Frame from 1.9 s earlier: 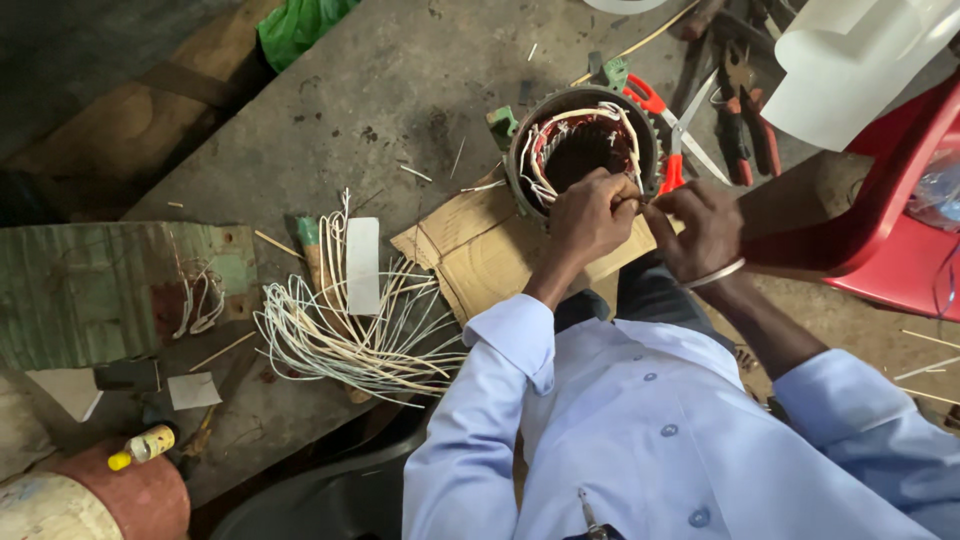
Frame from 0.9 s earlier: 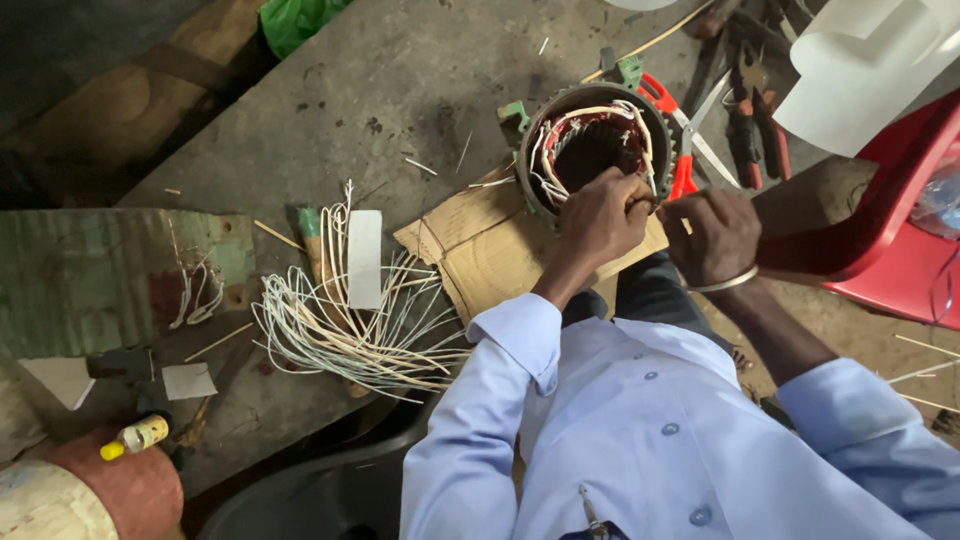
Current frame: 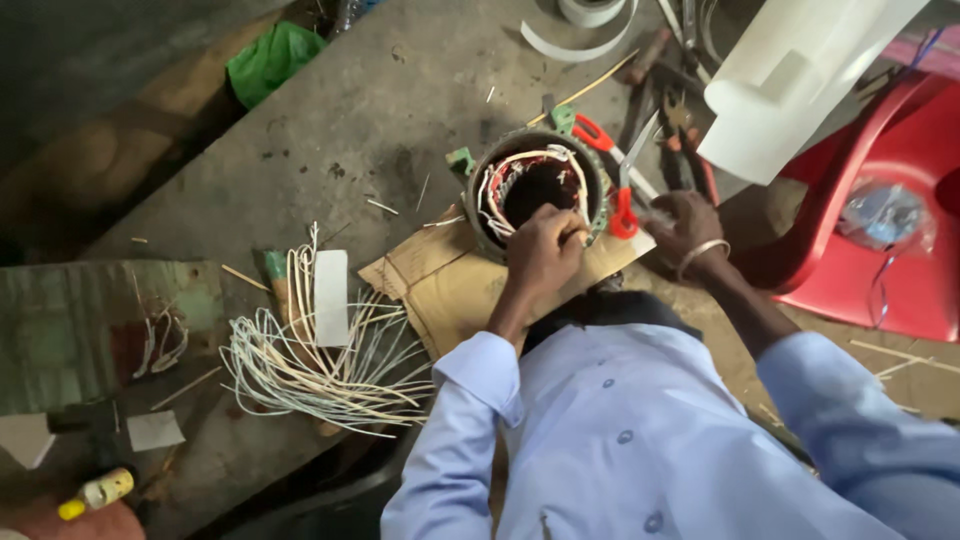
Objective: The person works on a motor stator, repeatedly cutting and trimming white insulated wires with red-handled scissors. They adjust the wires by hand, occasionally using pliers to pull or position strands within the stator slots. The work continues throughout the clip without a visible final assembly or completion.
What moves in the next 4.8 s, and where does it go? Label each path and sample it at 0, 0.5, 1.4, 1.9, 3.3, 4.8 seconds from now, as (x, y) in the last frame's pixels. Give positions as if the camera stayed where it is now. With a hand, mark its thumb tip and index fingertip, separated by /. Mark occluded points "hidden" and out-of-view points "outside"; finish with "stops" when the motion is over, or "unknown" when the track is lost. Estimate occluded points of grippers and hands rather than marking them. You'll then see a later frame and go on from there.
red and black handled pliers: (682, 143) (681, 147) (637, 280) (627, 266) (652, 287) (587, 249)
left hand: (585, 234)/(584, 229) (573, 231)/(566, 221) (571, 226)/(564, 222) (568, 226)/(559, 222) (562, 213)/(553, 205) (563, 195)/(558, 191)
right hand: (646, 221)/(657, 203) (680, 183)/(686, 176) (658, 307)/(639, 300) (657, 297)/(630, 274) (669, 319)/(658, 321) (570, 284)/(589, 250)

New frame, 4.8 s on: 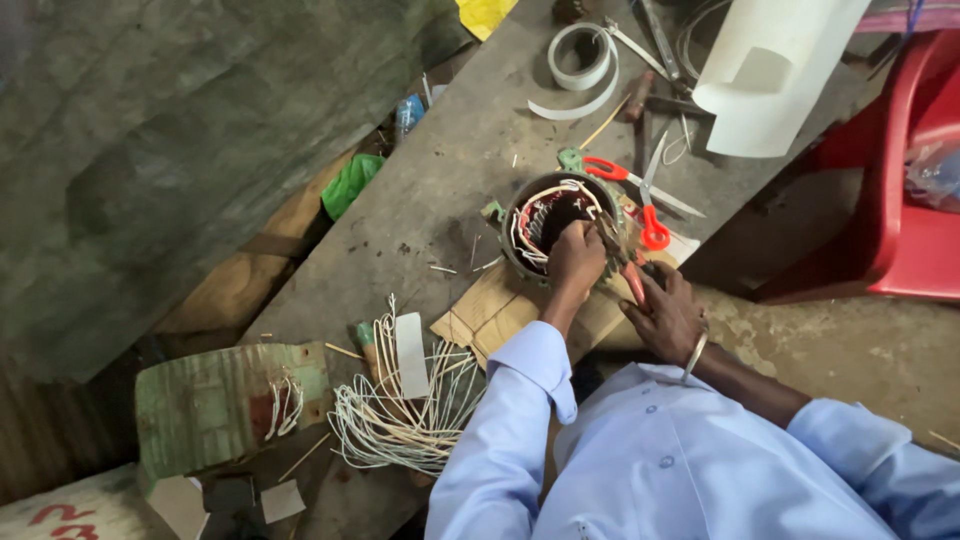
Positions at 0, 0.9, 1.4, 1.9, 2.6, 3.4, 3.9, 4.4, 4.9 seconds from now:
red and black handled pliers: (626, 266) (677, 255) (678, 275) (670, 268) (682, 289) (668, 267) (673, 289) (679, 287) (682, 262)
left hand: (597, 227)/(593, 226) (603, 230)/(596, 230) (607, 239)/(596, 236) (602, 244)/(593, 240) (597, 246)/(591, 245) stops
right hand: (624, 307)/(636, 272) (656, 282)/(654, 281) (710, 316)/(698, 281) (695, 304)/(695, 278) (724, 323)/(704, 307) (691, 299)/(677, 264) (700, 334)/(664, 297) (721, 311)/(692, 293) (718, 296)/(702, 266)

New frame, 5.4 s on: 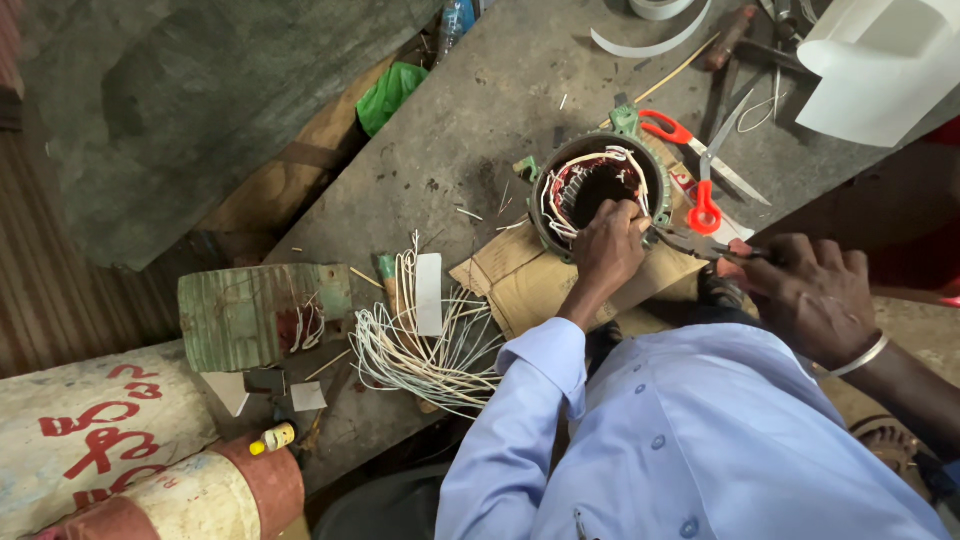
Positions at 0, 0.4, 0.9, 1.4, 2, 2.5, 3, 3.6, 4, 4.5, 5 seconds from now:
red and black handled pliers: (720, 253) (739, 284) (770, 154) (761, 125) stops
left hand: (646, 220)/(636, 219) (642, 216)/(636, 214) (633, 241)/(630, 216) (620, 231)/(619, 223) (642, 215)/(640, 211) (627, 216)/(623, 210) stops
right hand: (740, 291)/(737, 262) (769, 284)/(740, 298) (780, 209)/(790, 177) (652, 218)/(637, 211) (668, 198)/(653, 193) (650, 198)/(642, 191) (643, 208)/(633, 200) (648, 201)/(647, 191) (644, 201)/(643, 192) (655, 200)/(643, 187) (655, 202)/(641, 187)

